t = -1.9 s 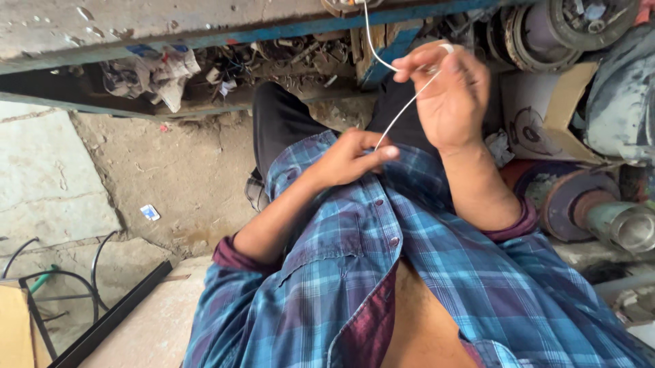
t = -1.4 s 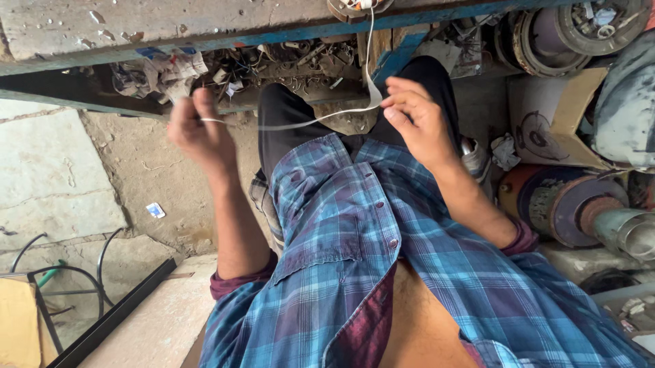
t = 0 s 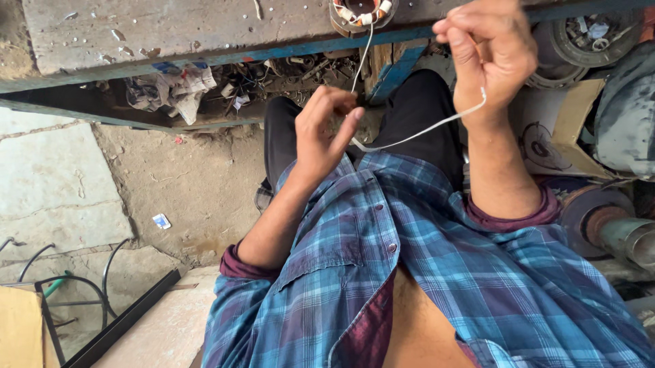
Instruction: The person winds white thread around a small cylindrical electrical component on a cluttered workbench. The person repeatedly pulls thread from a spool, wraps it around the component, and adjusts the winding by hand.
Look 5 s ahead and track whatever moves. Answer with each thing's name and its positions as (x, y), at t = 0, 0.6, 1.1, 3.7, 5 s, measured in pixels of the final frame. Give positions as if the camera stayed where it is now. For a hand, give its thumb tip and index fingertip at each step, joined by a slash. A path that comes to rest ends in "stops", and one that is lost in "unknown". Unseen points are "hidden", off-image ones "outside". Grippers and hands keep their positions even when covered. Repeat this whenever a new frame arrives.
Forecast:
white thread: (394, 143) (355, 169) (367, 74) (383, 34) (358, 5)
small cylindrical motor stator with copper windings: (361, 12) (361, 12) (361, 12) (350, 14) outside
left hand: (363, 109)/(354, 93) (382, 81)/(384, 71) (370, 56)/(352, 56) (365, 8)/outside (363, 29)/(360, 12)
right hand: (450, 27)/(456, 22) (382, 73)/(385, 65) outside unknown

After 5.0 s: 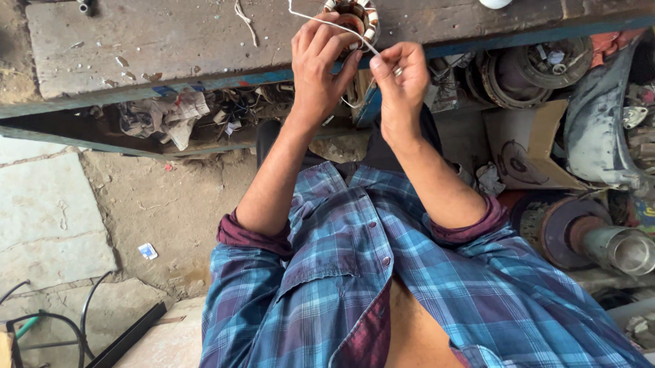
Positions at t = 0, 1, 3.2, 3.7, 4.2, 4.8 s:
white thread: (353, 34) (294, 83) hidden hidden (424, 98) (430, 106)
small cylindrical motor stator with copper windings: (350, 22) (356, 28) hidden hidden (364, 28) (367, 30)
right hand: (374, 65)/(386, 59) (374, 57)/(378, 69) (479, 149)/(478, 158) (480, 163)/(482, 168) (494, 179)/(494, 186) (489, 188)/(492, 191)

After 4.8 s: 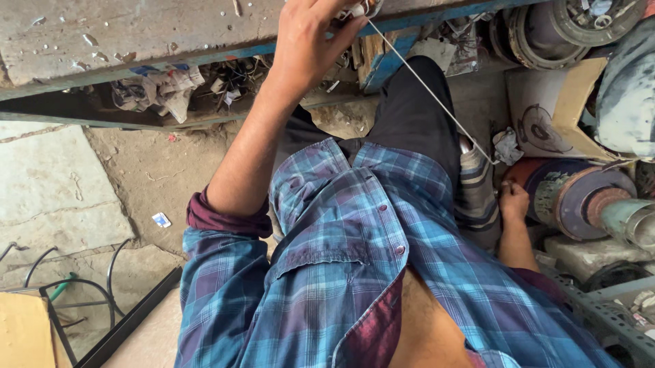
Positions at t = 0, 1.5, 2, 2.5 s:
white thread: (430, 92) (360, 43) (366, 72) (324, 82)
small cylindrical motor stator with copper windings: (355, 6) (340, 7) outside outside
left hand: (361, 20)/(356, 3) (342, 29)/(332, 0) (356, 85)/(328, 58) (325, 95)/(334, 103)
right hand: (503, 171)/(506, 173) (393, 51)/(392, 82) (374, 114)/(362, 93) (368, 151)/(368, 136)

